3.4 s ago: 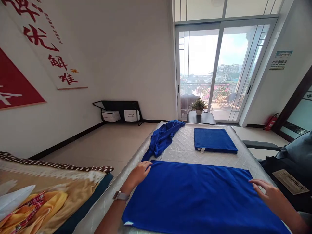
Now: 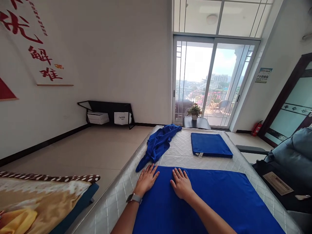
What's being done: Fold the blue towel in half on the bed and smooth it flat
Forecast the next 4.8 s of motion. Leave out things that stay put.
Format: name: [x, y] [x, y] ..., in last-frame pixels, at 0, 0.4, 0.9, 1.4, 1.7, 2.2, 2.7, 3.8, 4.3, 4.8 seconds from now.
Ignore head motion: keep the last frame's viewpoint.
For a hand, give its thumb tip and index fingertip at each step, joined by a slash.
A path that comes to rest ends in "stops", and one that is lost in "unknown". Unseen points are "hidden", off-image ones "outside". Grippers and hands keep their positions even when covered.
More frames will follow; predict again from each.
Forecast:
right hand: [171, 180]/[173, 170] [223, 178]/[223, 171] [238, 179]/[240, 172] [177, 182]/[178, 172] [167, 185]/[170, 173] [213, 180]/[215, 171] [242, 182]/[244, 176] [181, 180]/[183, 170] [240, 181]/[242, 175] [241, 183]/[243, 175]

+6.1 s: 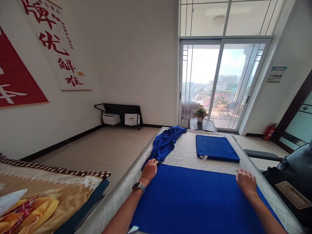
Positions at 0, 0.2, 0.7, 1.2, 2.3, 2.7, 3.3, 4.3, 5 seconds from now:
left hand: [156, 165]/[159, 163] [162, 170]/[162, 165] [162, 173]/[161, 165] [162, 173]/[162, 165] [161, 173]/[161, 166] [160, 173]/[160, 166] [160, 173]/[161, 166] [161, 173]/[161, 166] [164, 170]/[161, 164]
right hand: [232, 175]/[230, 172] [194, 177]/[192, 171] [196, 180]/[198, 171] [240, 184]/[243, 180] [202, 207]/[208, 193] [261, 222]/[256, 207] [188, 195]/[190, 182] [235, 183]/[237, 176] [245, 185]/[247, 178]

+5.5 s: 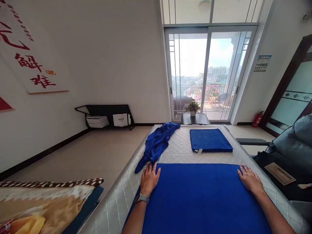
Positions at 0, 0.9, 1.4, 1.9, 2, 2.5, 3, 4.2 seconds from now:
right hand: [240, 172]/[241, 166] [183, 175]/[184, 165] [234, 172]/[233, 165] [237, 174]/[239, 169] [236, 173]/[238, 169] [169, 178]/[170, 168] [168, 177]/[169, 167] [236, 173]/[234, 166]

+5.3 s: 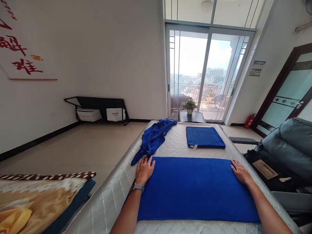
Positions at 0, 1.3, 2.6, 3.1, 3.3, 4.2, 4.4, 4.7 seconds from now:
right hand: [231, 166]/[231, 160] [187, 167]/[188, 159] [145, 196]/[149, 178] [176, 194]/[179, 179] [211, 190]/[215, 178] [205, 174]/[205, 166] [181, 173]/[182, 164] [202, 169]/[202, 160]

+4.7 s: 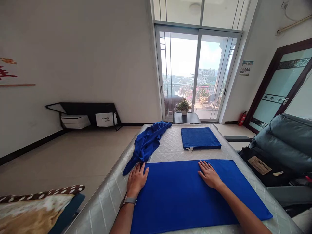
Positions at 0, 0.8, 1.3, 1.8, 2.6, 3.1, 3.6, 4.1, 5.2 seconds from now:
right hand: [199, 172]/[199, 163] [228, 166]/[227, 160] [171, 174]/[170, 166] [183, 173]/[182, 164] [228, 167]/[227, 161] stops

